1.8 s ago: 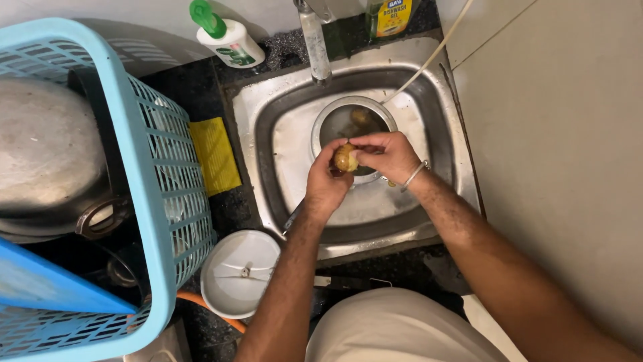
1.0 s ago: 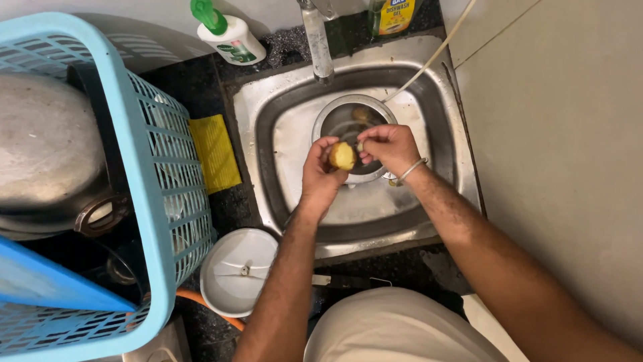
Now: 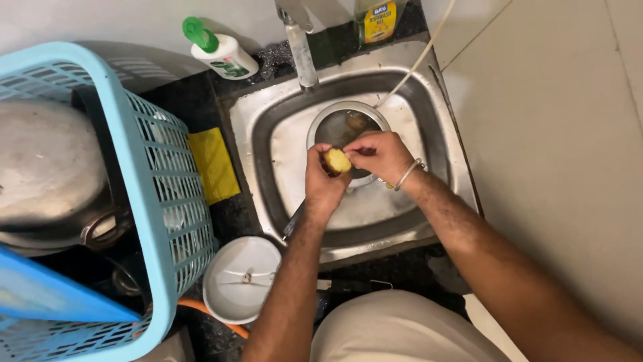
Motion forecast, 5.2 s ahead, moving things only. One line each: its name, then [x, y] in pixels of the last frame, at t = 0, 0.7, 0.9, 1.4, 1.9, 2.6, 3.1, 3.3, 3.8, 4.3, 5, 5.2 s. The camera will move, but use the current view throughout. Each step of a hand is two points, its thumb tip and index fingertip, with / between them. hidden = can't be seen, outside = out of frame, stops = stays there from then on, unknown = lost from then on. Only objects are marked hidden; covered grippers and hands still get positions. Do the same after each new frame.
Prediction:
left hand: [348, 171]/[330, 146] [335, 180]/[326, 146] [324, 175]/[323, 147] [320, 149]/[323, 145] [321, 151]/[321, 147] [317, 155]/[326, 145] [343, 171]/[326, 142] [343, 171]/[328, 144] [341, 175]/[330, 147] stops
right hand: [349, 157]/[346, 149] [348, 155]/[345, 150] [355, 152]/[347, 144] [336, 167]/[333, 154] [337, 163]/[336, 155] [356, 148]/[350, 132] [340, 159]/[337, 149] [342, 157]/[340, 150] [344, 155]/[340, 150] [342, 157]/[337, 151] [344, 155]/[339, 151] [345, 153]/[341, 150]

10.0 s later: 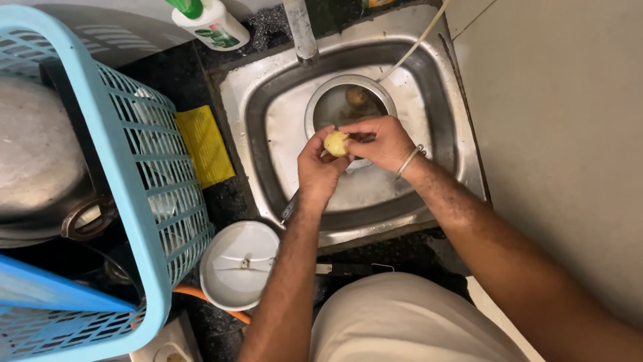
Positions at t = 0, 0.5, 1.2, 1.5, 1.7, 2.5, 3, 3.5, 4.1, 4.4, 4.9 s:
left hand: [351, 156]/[336, 129] [346, 151]/[326, 131] [342, 147]/[329, 134] [344, 159]/[334, 135] [344, 154]/[330, 133] [335, 160]/[338, 135] [336, 158]/[338, 132] [333, 155]/[336, 130] [333, 157]/[335, 129] [333, 162]/[337, 129] [338, 168]/[340, 139]
right hand: [346, 147]/[340, 130] [350, 142]/[342, 130] [355, 134]/[351, 127] [359, 133]/[352, 122] [351, 140]/[344, 128] [357, 134]/[352, 130] [345, 146]/[337, 131] [346, 150]/[338, 139] [347, 145]/[340, 134] [344, 146]/[339, 136] [352, 138]/[344, 132]

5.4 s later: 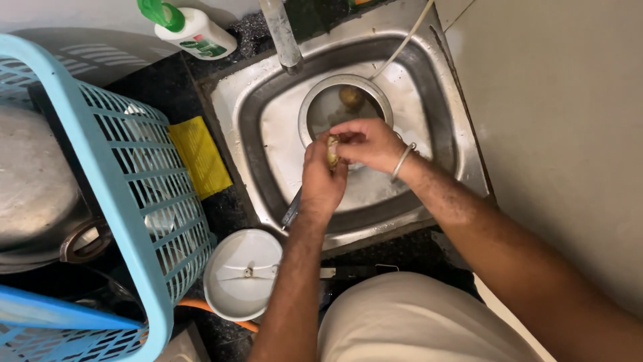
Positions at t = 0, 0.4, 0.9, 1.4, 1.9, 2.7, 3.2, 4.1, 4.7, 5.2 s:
left hand: [343, 159]/[328, 129] [344, 158]/[329, 131] [340, 155]/[328, 134] [333, 154]/[321, 135] [312, 134]/[325, 123] [324, 142]/[332, 126] [326, 145]/[331, 130] [341, 152]/[335, 134] [327, 150]/[331, 135] [328, 148]/[333, 134]
right hand: [338, 147]/[332, 133] [341, 146]/[337, 137] [338, 125]/[334, 119] [350, 135]/[348, 132] [338, 146]/[332, 126] [345, 152]/[336, 134] [346, 144]/[340, 132] [351, 142]/[347, 135] [357, 131]/[350, 125] [345, 149]/[337, 137]

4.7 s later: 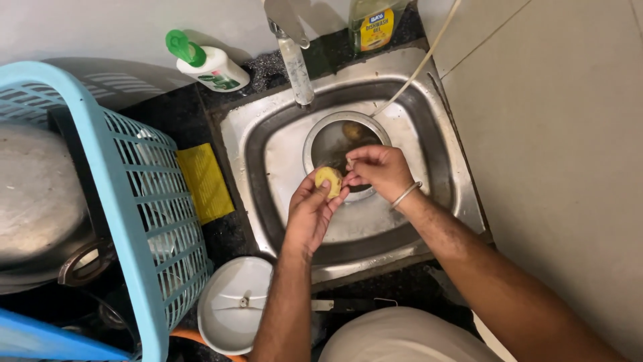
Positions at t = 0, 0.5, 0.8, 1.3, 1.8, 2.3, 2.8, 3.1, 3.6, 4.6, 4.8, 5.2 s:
small boiled potato: [329, 182] [328, 183] [327, 181] [333, 186] [314, 195] [326, 176] [405, 184] [365, 196] hidden hidden hidden hidden
small boiled potato: [353, 131] [353, 131] [353, 131] [353, 131] [353, 131] [353, 131] [353, 131] [353, 131] [353, 131] hidden hidden [361, 154]
left hand: [326, 182]/[329, 167] [326, 180]/[331, 167] [324, 177]/[331, 164] [329, 184]/[338, 170] [297, 189]/[320, 174] [312, 174]/[323, 159] [349, 182]/[355, 173] [401, 173]/[401, 166] [313, 239]/[313, 226] [319, 192]/[320, 180] [325, 188]/[325, 176] [352, 168]/[342, 150]
right hand: [354, 165]/[347, 159] [342, 181]/[335, 170] [344, 181]/[334, 167] [342, 179]/[338, 169] [354, 165]/[343, 159] [337, 177]/[331, 159] [394, 197]/[401, 171] [357, 215]/[346, 180] outside [344, 160]/[337, 139] [356, 170]/[353, 162] [362, 166]/[359, 140]

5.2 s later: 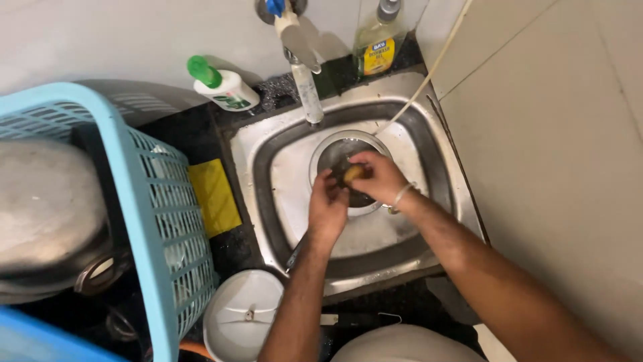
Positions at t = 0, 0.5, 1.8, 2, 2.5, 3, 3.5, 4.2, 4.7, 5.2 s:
small boiled potato: [353, 174] [367, 171] hidden hidden [342, 175] [342, 170] [343, 171] [343, 173] [345, 175] [335, 175]
left hand: [344, 188]/[334, 171] [365, 184]/[365, 162] [341, 154]/[331, 148] [345, 152]/[338, 149] [350, 179]/[340, 163] [350, 179]/[330, 164] [348, 183]/[347, 165] [352, 181]/[339, 163] [349, 185]/[340, 166] [341, 185]/[331, 164]
right hand: [354, 186]/[351, 161] [361, 180]/[357, 158] [346, 190]/[348, 167] [343, 192]/[346, 159] [346, 160]/[345, 169] [353, 182]/[355, 173] [366, 180]/[365, 167] [355, 174]/[353, 161] [360, 167]/[360, 163] [348, 168]/[342, 160]

